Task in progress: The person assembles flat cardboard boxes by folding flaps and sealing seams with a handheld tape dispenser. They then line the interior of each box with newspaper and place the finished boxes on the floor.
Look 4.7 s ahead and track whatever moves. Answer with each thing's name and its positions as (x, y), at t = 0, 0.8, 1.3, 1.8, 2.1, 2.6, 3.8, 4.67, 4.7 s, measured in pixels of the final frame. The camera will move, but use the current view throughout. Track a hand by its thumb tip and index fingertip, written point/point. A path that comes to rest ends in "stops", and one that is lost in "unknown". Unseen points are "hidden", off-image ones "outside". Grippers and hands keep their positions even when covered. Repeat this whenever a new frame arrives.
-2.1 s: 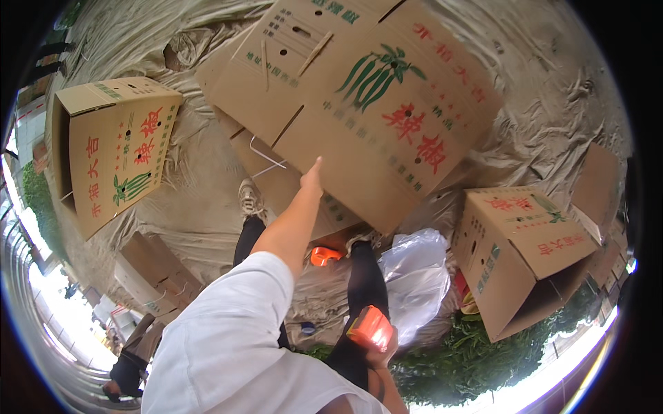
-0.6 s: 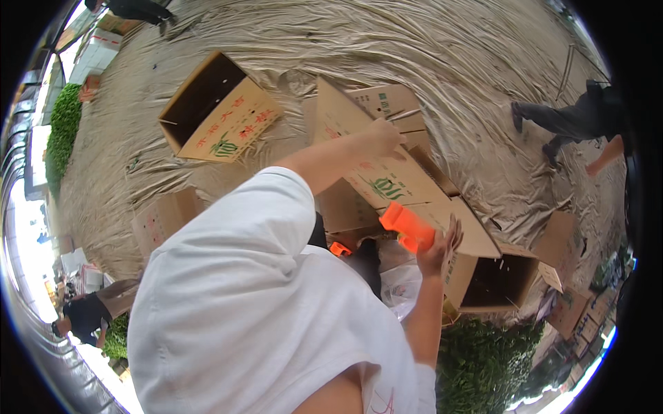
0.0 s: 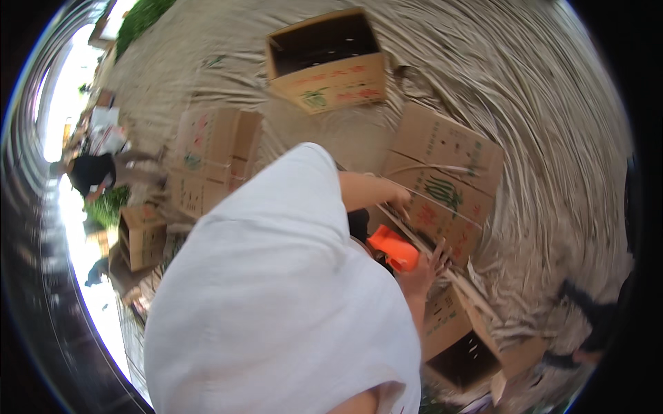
printed cardboard box: (430, 254) (442, 231) (455, 223) (459, 233) (455, 240) (450, 234) (459, 236) (448, 229) (449, 228)
orange tape dispenser with yellow tape: (394, 248) (402, 275) (453, 304) (491, 315) (443, 342) (427, 319) (446, 272) (479, 244) (482, 241)
left hand: (406, 221)/(400, 212) (445, 150)/(440, 144) (379, 158)/(391, 137) (409, 225)/(416, 221) (458, 238)/(462, 234) (457, 217)/(476, 219) (457, 219)/(466, 178) (431, 243)/(452, 239) (431, 244)/(451, 240)
right hand: (412, 258)/(419, 256) (420, 286)/(426, 285) (471, 309)/(475, 302) (494, 326)/(504, 327) (434, 340)/(439, 321) (422, 308)/(425, 301) (438, 274)/(442, 274) (473, 258)/(474, 261) (476, 255)/(478, 259)

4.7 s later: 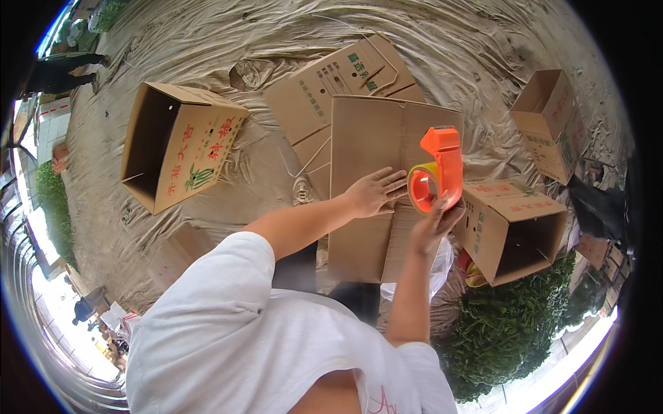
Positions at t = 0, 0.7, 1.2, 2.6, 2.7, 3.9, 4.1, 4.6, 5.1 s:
printed cardboard box: (392, 186) (383, 188) (391, 182) (386, 192) (387, 196) (359, 176) (355, 169) (388, 184) (388, 184)
orange tape dispenser with yellow tape: (436, 172) (405, 172) (399, 200) (375, 287) (375, 286) (372, 273) (381, 294) (394, 242) (413, 223)
left hand: (391, 211)/(409, 187) (403, 132)/(398, 134) (397, 85)/(396, 79) (422, 99)/(427, 73) (418, 136)/(426, 103) (366, 264)/(373, 260) (345, 284)/(352, 279) (351, 225)/(367, 224) (297, 188)/(300, 187)
right hand: (441, 197)/(449, 193) (391, 192)/(421, 191) (382, 220)/(413, 220) (362, 303)/(380, 296) (363, 299)/(381, 293) (367, 287)/(375, 279) (388, 296)/(391, 296) (416, 253)/(429, 240) (431, 233)/(435, 216)

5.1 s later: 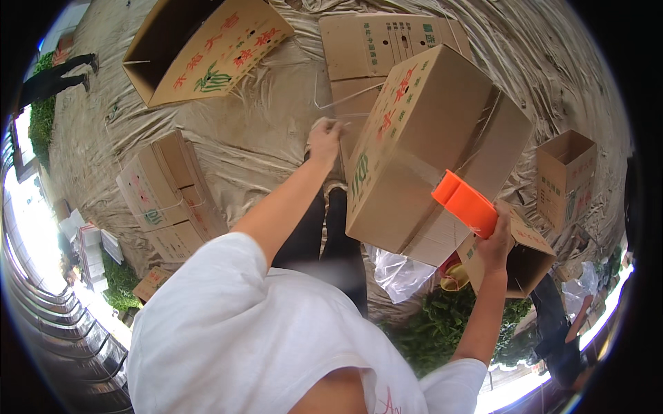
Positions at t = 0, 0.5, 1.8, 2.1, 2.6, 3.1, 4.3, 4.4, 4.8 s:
printed cardboard box: (435, 155) (443, 157) (391, 122) (414, 146) (477, 134) (447, 122) (470, 123) (470, 123) (472, 132)
orange tape dispenser with yellow tape: (465, 204) (459, 199) (483, 201) (499, 149) (473, 303) (456, 252) (494, 166) (493, 172) (486, 240)
left hand: (341, 122)/(342, 123) (403, 138)/(380, 125) (453, 231)/(456, 223) (413, 58)/(393, 68) (334, 121)/(359, 121) (406, 122)/(399, 96) (433, 36)/(417, 23) (457, 57)/(438, 37) (462, 52)/(439, 24)
right hand: (476, 221)/(491, 205) (482, 218)/(491, 204) (480, 216)/(487, 214) (495, 170)/(496, 156) (463, 320)/(465, 287) (437, 265)/(454, 256) (487, 188)/(502, 187) (486, 193)/(500, 192) (482, 251)/(494, 246)

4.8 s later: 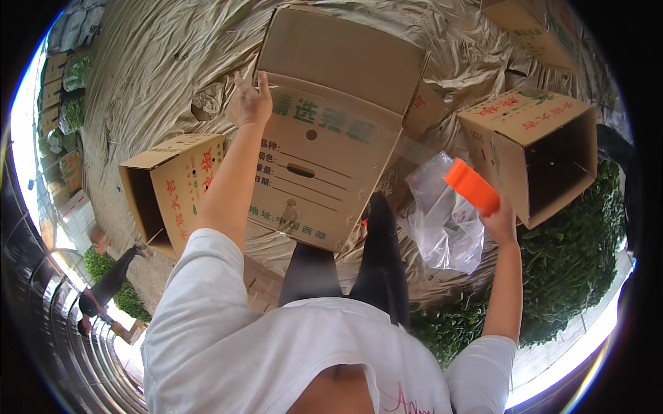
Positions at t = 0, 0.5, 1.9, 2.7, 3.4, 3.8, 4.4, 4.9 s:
printed cardboard box: (326, 129) (305, 119) (304, 178) (335, 169) (335, 169) (351, 171) (333, 164) (306, 149)
orange tape dispenser with yellow tape: (472, 187) (443, 188) (430, 209) (347, 221) (361, 178) (374, 178) (438, 190) (422, 232)
left hand: (263, 73)/(235, 74) (365, 177)/(370, 155) (209, 163)/(218, 178) (296, 192)/(314, 196) (273, 124)/(274, 124) (291, 125)/(268, 121) (390, 186)/(393, 158) (391, 217)/(391, 204)
right hand: (476, 202)/(487, 186) (426, 186)/(431, 177) (425, 247)/(421, 207) (361, 246)/(369, 233) (375, 203)/(390, 193) (393, 200)/(405, 187) (447, 204)/(454, 194) (425, 244)/(435, 238)

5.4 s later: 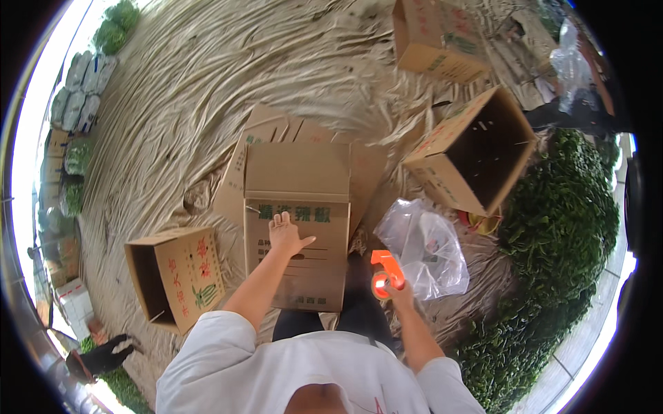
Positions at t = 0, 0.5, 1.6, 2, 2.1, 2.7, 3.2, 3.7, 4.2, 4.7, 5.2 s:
printed cardboard box: (297, 223) (342, 120) (412, 82) stops
orange tape dispenser with yellow tape: (386, 274) (413, 228) (373, 273) (370, 286) (368, 289) (372, 288) (366, 292) (362, 272) (355, 177) (393, 83) (441, 60)
bundle of flat cardboard boxes: (300, 132) (300, 132) (300, 132) (293, 198) (300, 196) (298, 200) (299, 199) (276, 199) (278, 169) (343, 114) (357, 90)
white plastic strap: hidden hidden (319, 192) (319, 192) (319, 192) (319, 191) (317, 189) (297, 195) (297, 161) (342, 114) (380, 109)
left hand: (310, 240)/(294, 235) (389, 102)/(367, 108) (285, 275)/(286, 278) (295, 246)/(291, 253) (298, 241)/(294, 252) (289, 251)/(300, 254) (301, 257)/(305, 261) (297, 255)/(291, 260) (327, 213)/(317, 214) (376, 159)/(367, 138) (295, 172)/(294, 176)
right hand: (386, 288)/(396, 280) (406, 245)/(387, 235) (375, 281)/(381, 273) (368, 295)/(378, 283) (365, 295)/(378, 283) (369, 297)/(383, 283) (369, 299)/(375, 290) (367, 282)/(374, 270) (363, 190)/(363, 183) (387, 100)/(406, 93) (435, 75)/(443, 74)

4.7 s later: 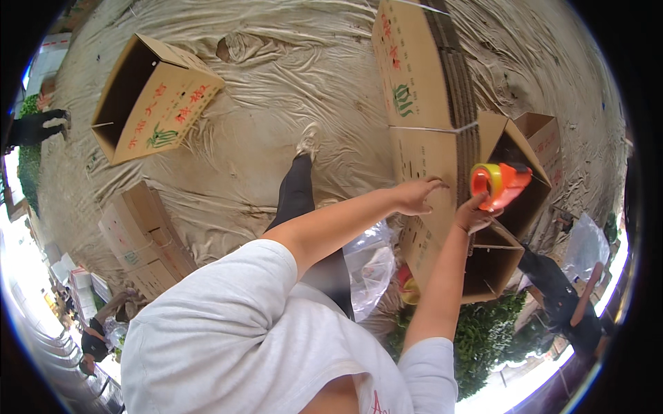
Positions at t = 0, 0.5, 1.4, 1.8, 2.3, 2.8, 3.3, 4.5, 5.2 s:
orange tape dispenser with yellow tape: (499, 185) (529, 207) (556, 227) (546, 229) (515, 250) (424, 139) (431, 143) (410, 135) (506, 307)
bundle of flat cardboard boxes: (433, 135) (451, 120) (475, 146) (473, 149) (465, 140) (459, 131) (459, 131) (459, 131) (455, 125)
white plastic strap: (430, 129) (446, 146) (450, 153) (453, 152) (450, 145) (461, 149) (462, 145) (460, 133) (445, 127)
left hand: (429, 207)/(440, 187) (356, 132)/(350, 132) (415, 137)/(416, 127) (417, 137)/(416, 130) (413, 134)/(415, 132) (412, 135)/(413, 131) (415, 135)/(411, 132) (413, 123)/(417, 120) (485, 83)/(504, 85)
right hand: (484, 189)/(495, 199) (516, 208)/(518, 211) (538, 224)/(534, 225) (543, 229)/(545, 230) (505, 245)/(519, 250) (424, 148)/(430, 139) (432, 152)/(431, 132) (420, 147)/(421, 136) (507, 306)/(517, 293)

